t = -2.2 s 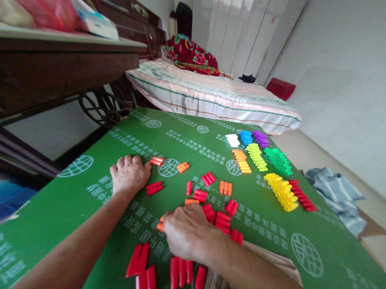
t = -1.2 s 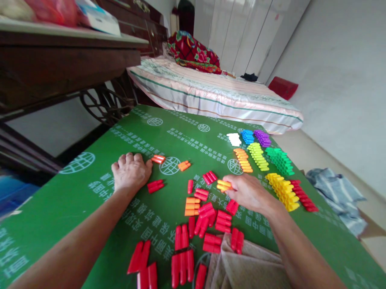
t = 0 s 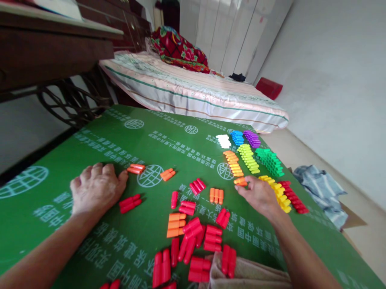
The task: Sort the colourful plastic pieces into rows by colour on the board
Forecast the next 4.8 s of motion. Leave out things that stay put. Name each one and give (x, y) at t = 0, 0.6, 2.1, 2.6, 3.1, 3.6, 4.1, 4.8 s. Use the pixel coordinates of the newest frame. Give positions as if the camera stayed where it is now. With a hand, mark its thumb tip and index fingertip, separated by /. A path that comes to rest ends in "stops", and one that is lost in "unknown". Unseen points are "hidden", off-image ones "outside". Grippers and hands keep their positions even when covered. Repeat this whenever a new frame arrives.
orange two-prong plastic piece: (241, 181) (237, 166) stops
orange three-prong plastic piece: (217, 196) (217, 196) (217, 196) (217, 196) (239, 173) stops
right hand: (238, 186)/(242, 187) (234, 167)/(239, 167) (236, 171)/(239, 176) (221, 204)/(216, 190) (238, 178)/(244, 180) (237, 174)/(243, 176) (238, 174)/(245, 174) (242, 179)/(246, 172)

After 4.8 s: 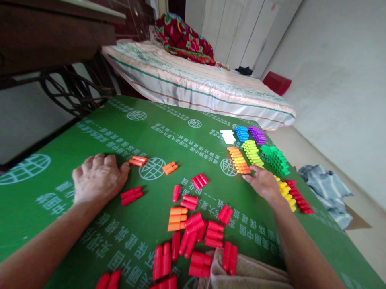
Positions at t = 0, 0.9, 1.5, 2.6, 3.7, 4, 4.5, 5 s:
orange three-prong plastic piece: (177, 218) (177, 218) (175, 226) (229, 195) (231, 192) (231, 193) (246, 166) (243, 162)
right hand: (245, 175)/(249, 169) (224, 183)/(224, 176) (170, 237)/(172, 230) (229, 197)/(229, 201) (240, 200)/(232, 191) (235, 203)/(228, 190) (246, 173)/(246, 163) (243, 166)/(244, 156)

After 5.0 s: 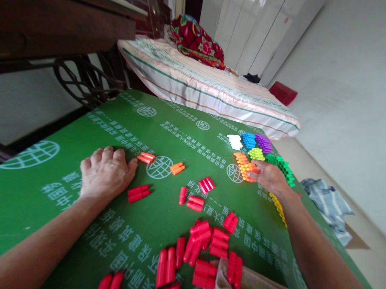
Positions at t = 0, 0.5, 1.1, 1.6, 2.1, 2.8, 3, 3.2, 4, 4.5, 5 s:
orange two-prong plastic piece: (177, 168) (177, 168) (177, 168) (177, 168) (177, 168) (177, 168) (172, 173) (183, 168) (222, 152) (245, 158) (245, 159)
right hand: (249, 173)/(251, 163) (247, 173)/(250, 163) (248, 172)/(250, 164) (248, 170)/(251, 164) (252, 168)/(251, 165) (194, 181)/(189, 176) (182, 177)/(171, 177) (178, 177)/(172, 178) (218, 159)/(218, 149) (241, 161)/(243, 157) (241, 163)/(244, 159)

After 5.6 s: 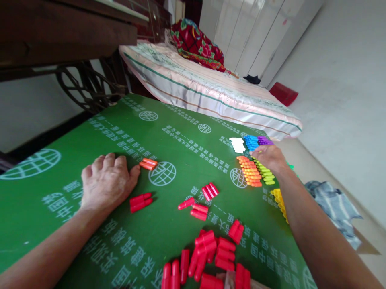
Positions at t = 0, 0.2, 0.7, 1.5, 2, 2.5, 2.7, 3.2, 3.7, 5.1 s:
orange two-prong plastic piece: (148, 164) (148, 164) (148, 164) (156, 171) (207, 160) (244, 152) (246, 155) stops
right hand: (250, 153)/(253, 155) (240, 149)/(241, 150) (158, 171)/(159, 164) (162, 172)/(155, 173) (167, 174)/(165, 175) (241, 154)/(241, 152) (243, 158)/(244, 155) (244, 160)/(245, 157) (244, 161)/(247, 156) (245, 152)/(250, 154)

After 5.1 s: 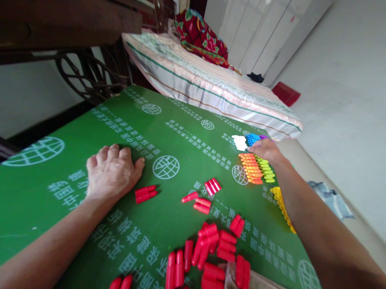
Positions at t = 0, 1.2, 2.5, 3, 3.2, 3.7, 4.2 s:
red two-prong plastic piece: (242, 272) (242, 272) (242, 272) (242, 272) (242, 272) (242, 272) (238, 279)
left hand: (143, 158)/(129, 155) (135, 214)/(137, 198) unknown
right hand: (247, 149)/(251, 152) outside/(252, 272) outside/(242, 278) outside/(243, 280) outside/(243, 280) outside/(236, 283) outside/(232, 280)

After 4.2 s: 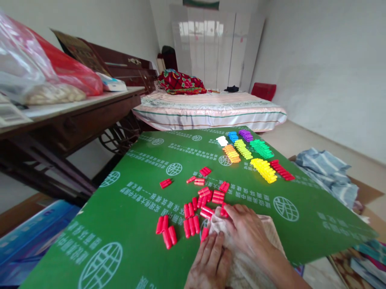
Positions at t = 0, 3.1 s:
red two-prong plastic piece: (224, 211) (218, 206)
left hand: (234, 288)/(228, 251) (196, 249)/(192, 225)
right hand: (229, 219)/(222, 214) (216, 208)/(205, 198)

